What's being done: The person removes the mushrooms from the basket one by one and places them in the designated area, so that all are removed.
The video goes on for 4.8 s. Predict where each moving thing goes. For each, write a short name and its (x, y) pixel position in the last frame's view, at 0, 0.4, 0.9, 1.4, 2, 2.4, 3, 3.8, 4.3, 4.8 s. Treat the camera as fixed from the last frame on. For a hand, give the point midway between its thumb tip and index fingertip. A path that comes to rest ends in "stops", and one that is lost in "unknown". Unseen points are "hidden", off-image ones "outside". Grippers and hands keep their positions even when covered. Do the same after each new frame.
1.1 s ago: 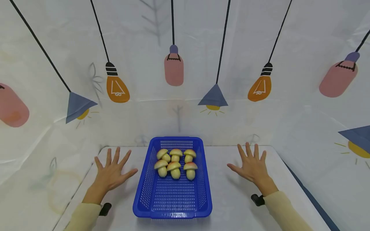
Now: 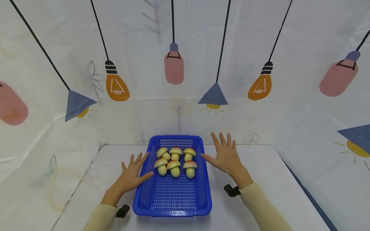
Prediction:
toy mushroom with cream stem: (161, 166) (161, 166) (161, 166) (161, 166) (161, 166) (161, 166) (161, 167) (160, 169) (162, 165) (173, 161)
right hand: (208, 146) (192, 144) (178, 148) (170, 154) (163, 155) (159, 160) (159, 166) (158, 167) (160, 164) (171, 158)

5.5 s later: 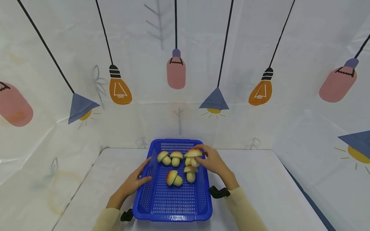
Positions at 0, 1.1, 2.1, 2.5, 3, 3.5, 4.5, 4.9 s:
toy mushroom with cream stem: (194, 157) (218, 170) (214, 174) (213, 174) stops
right hand: (194, 155) (220, 168) (216, 172) (215, 173) (216, 169) (211, 171) (216, 173) (216, 173)

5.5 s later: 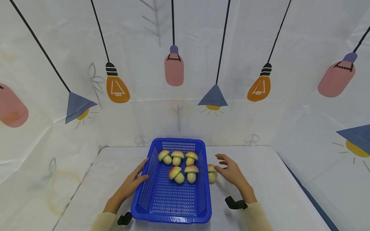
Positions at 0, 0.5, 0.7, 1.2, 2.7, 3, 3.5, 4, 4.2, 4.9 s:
toy mushroom with cream stem: (176, 175) (176, 175) (176, 175) (176, 175) (167, 183) (165, 184) (165, 186) (167, 184) (170, 182) (180, 172)
right hand: (216, 163) (214, 160) (209, 156) (181, 152) (163, 183) (161, 186) (160, 187) (163, 184) (166, 181) (178, 169)

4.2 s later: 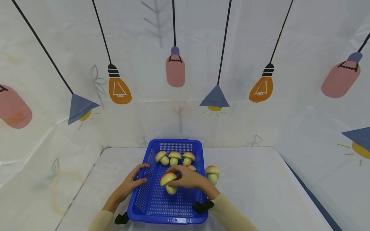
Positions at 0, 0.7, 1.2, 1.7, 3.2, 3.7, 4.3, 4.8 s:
toy mushroom with cream stem: (169, 183) (180, 173) (197, 165) (214, 164) (228, 176) stops
right hand: (166, 182) (179, 170) (198, 163) (218, 163) (232, 174) stops

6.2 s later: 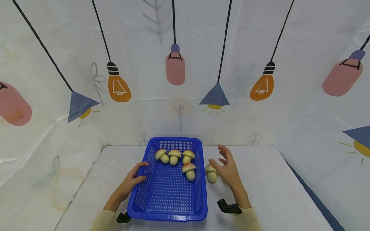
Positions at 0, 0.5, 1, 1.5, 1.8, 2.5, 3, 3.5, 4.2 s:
toy mushroom with cream stem: (189, 171) (189, 171) (189, 171) (189, 171) (185, 173) (177, 177) (177, 178) (175, 180) (174, 176)
right hand: (216, 154) (194, 152) (182, 155) (178, 162) (178, 164) (172, 178) (173, 181) (172, 182) (171, 175)

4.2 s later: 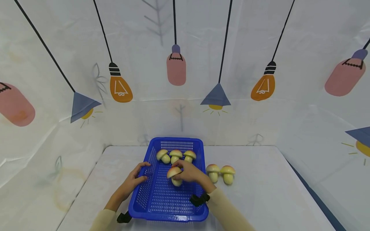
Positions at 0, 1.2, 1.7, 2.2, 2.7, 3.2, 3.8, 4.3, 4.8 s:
toy mushroom with cream stem: (175, 176) (184, 166) (189, 165) (196, 164) (207, 163) (219, 166) (234, 169) (242, 171) (246, 173)
right hand: (172, 175) (182, 163) (188, 161) (198, 162) (209, 161) (223, 164) (238, 168) (247, 170) (250, 172)

